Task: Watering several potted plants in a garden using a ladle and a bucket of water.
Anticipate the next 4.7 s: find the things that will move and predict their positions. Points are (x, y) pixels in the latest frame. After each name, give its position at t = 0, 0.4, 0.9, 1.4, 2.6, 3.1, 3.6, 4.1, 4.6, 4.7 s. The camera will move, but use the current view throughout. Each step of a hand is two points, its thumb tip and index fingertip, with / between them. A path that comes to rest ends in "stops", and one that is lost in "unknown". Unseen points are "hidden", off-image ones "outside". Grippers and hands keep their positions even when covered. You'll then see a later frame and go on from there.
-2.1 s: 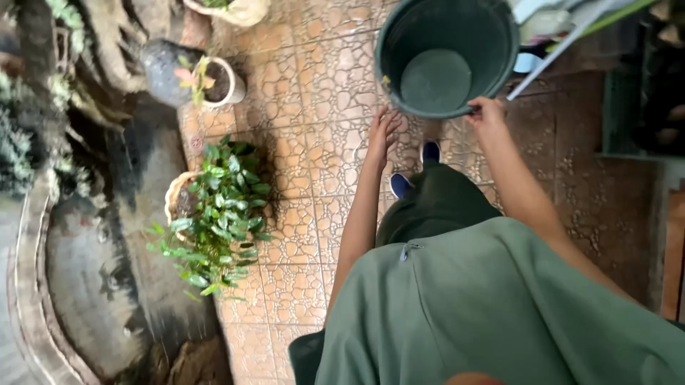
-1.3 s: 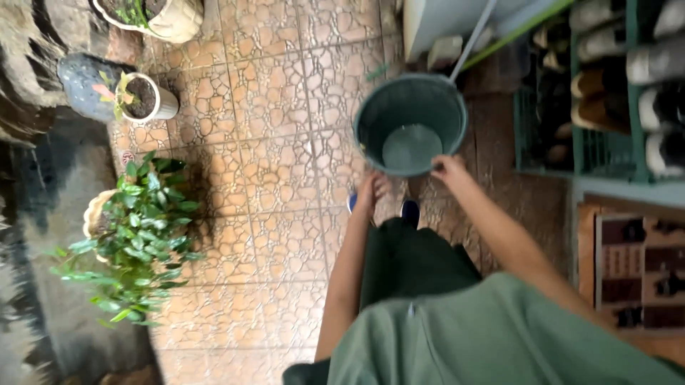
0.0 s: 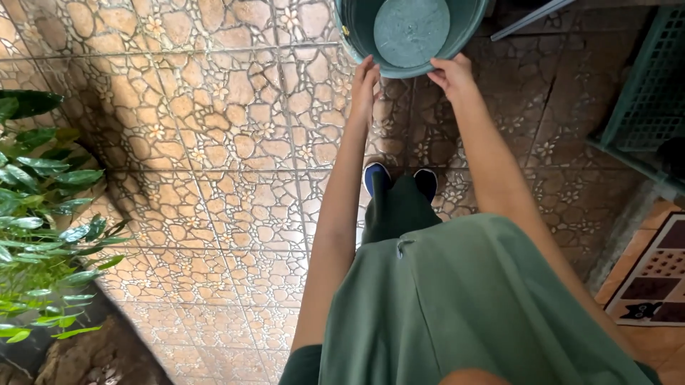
dark green plastic bucket: (411, 19) (425, 15) outside stops
left hand: (376, 67)/(371, 57) (393, 62)/(391, 52) (414, 50)/(414, 43) (331, 60)/(346, 49) outside outside outside outside outside outside
right hand: (431, 60)/(436, 49) (447, 46)/(454, 40) (448, 31)/(446, 23) (400, 27)/(373, 30) outside unknown

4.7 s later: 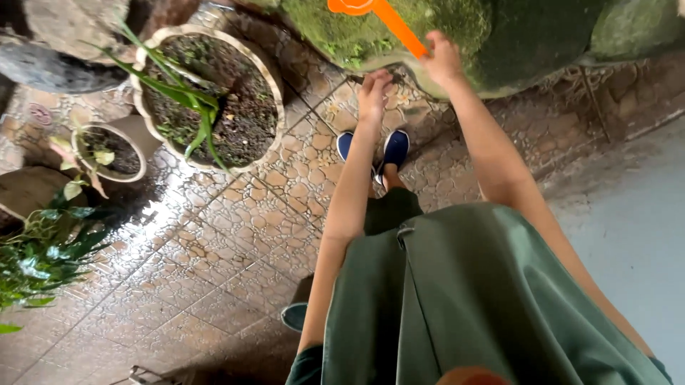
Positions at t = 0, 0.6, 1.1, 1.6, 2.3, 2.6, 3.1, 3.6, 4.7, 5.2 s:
orange plastic ladle: (381, 7) (381, 20) (349, 37) (271, 47) (169, 23) (142, 9) outside outside outside outside
left hand: (382, 78)/(386, 70) (390, 78)/(395, 71) (386, 107)/(390, 100) (302, 150)/(299, 126) (198, 86)/(196, 75) (184, 39)/(170, 44) (151, 2)/(140, 25) (129, 28)/(120, 35) (97, 81)/(97, 56) (90, 72)/(91, 48)
right hand: (420, 55)/(428, 36) (407, 46)/(417, 53) (378, 92)/(383, 102) (293, 139)/(298, 143) (194, 98)/(207, 91) (157, 70)/(174, 57) (146, 49)/(157, 29) (108, 55)/(120, 40) (56, 100)/(66, 86) (88, 74)/(98, 60)

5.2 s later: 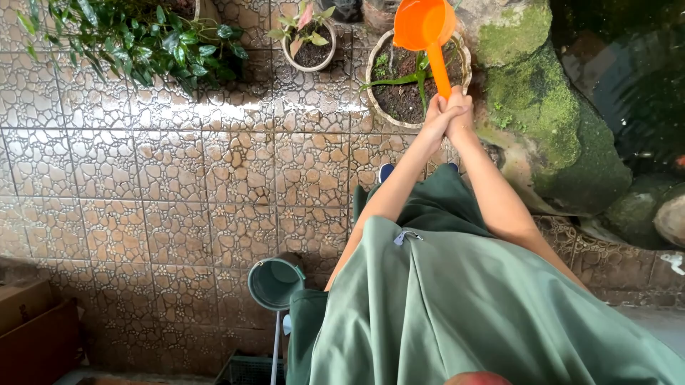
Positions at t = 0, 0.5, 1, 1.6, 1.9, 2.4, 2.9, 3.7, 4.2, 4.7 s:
orange plastic ladle: (433, 47) (433, 41) (439, 32) (438, 33) (436, 35) (430, 73) (393, 129) (387, 131) stops
left hand: (465, 108)/(449, 89) (464, 100)/(445, 84) (471, 92)/(451, 74) (470, 89)/(449, 74) (470, 91)/(450, 75) (452, 120)/(444, 105) (377, 168)/(374, 162) (358, 158)/(350, 151) stops
right hand: (440, 98)/(450, 97) (440, 90)/(451, 89) (446, 82)/(458, 82) (445, 81)/(457, 80) (444, 82)/(457, 81) (445, 111)/(444, 111) (411, 173)/(414, 171) (402, 169)/(407, 165) stops

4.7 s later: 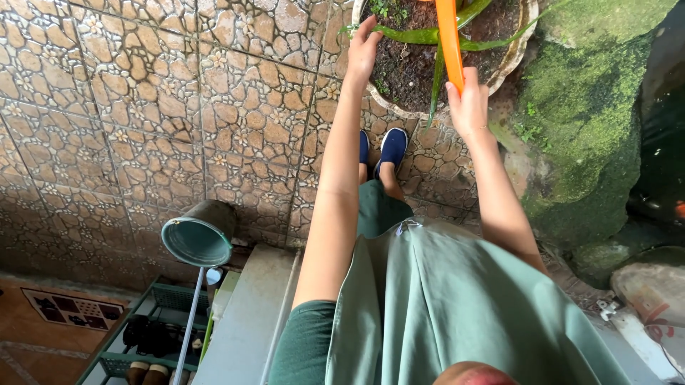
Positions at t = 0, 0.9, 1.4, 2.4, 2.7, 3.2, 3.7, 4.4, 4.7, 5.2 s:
orange plastic ladle: (445, 5) (443, 8) (444, 11) (452, 8) (450, 8) (455, 8) (454, 22) (438, 37) (430, 48) (424, 62)
left hand: (378, 32)/(372, 14) (375, 33)/(368, 16) (375, 35)/(369, 18) (372, 37)/(365, 20) (371, 37)/(364, 20) (370, 38)/(363, 21) (370, 46)/(364, 29) (359, 53)/(355, 37) stops
right hand: (449, 82)/(459, 75) (452, 89)/(462, 81) (454, 91)/(463, 83) (458, 77)/(468, 69) (456, 72)/(467, 64) (461, 76)/(472, 68) (471, 99)/(480, 88) (457, 110)/(465, 99) (453, 118)/(461, 109) (451, 127)/(460, 116)

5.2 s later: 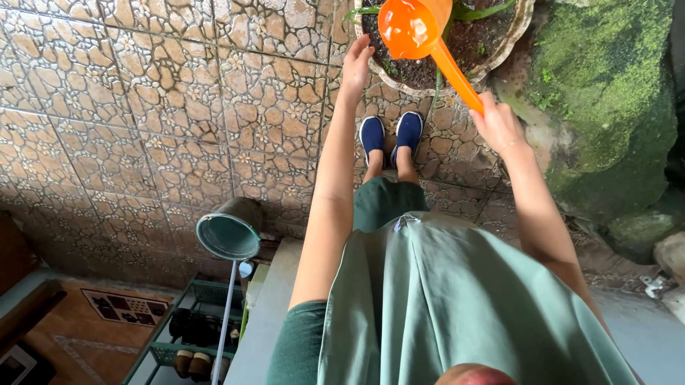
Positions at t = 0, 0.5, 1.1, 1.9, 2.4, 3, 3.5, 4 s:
orange plastic ladle: (438, 47) (441, 21) outside outside outside outside outside (417, 17)
left hand: (370, 48)/(366, 34) (368, 46)/(363, 31) (370, 25)/(363, 10) (379, 14)/outside (375, 27)/(366, 4) (380, 28)/outside (371, 30)/(357, 6) (348, 41)/(349, 43)
right hand: (471, 112)/(480, 99) (457, 94)/(464, 90) (450, 67)/(459, 59) (466, 79)/(474, 66) (465, 83)/(472, 74) (456, 82)/(462, 72) (453, 82)/(461, 73) (429, 102)/(431, 98)

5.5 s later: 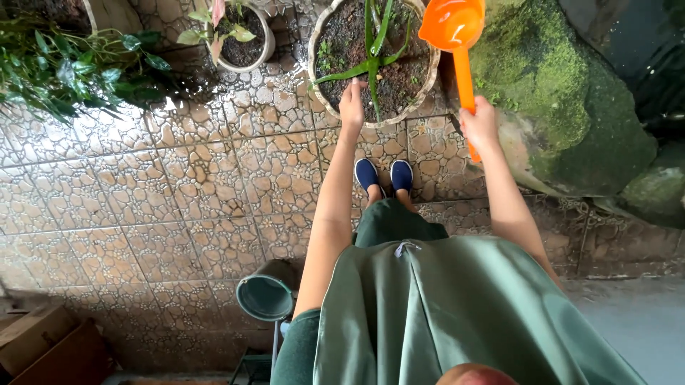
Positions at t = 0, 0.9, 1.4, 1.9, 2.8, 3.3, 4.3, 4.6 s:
orange plastic ladle: (460, 50) (451, 16) (446, 8) (441, 8) (451, 22) (443, 13) (446, 16) (448, 19)
right hand: (460, 110)/(464, 108) (455, 75)/(462, 69) (451, 67)/(459, 61) (448, 66)/(456, 60) (457, 80)/(463, 75) (450, 69)/(457, 62) (450, 52)/(456, 46) (451, 52)/(459, 45)

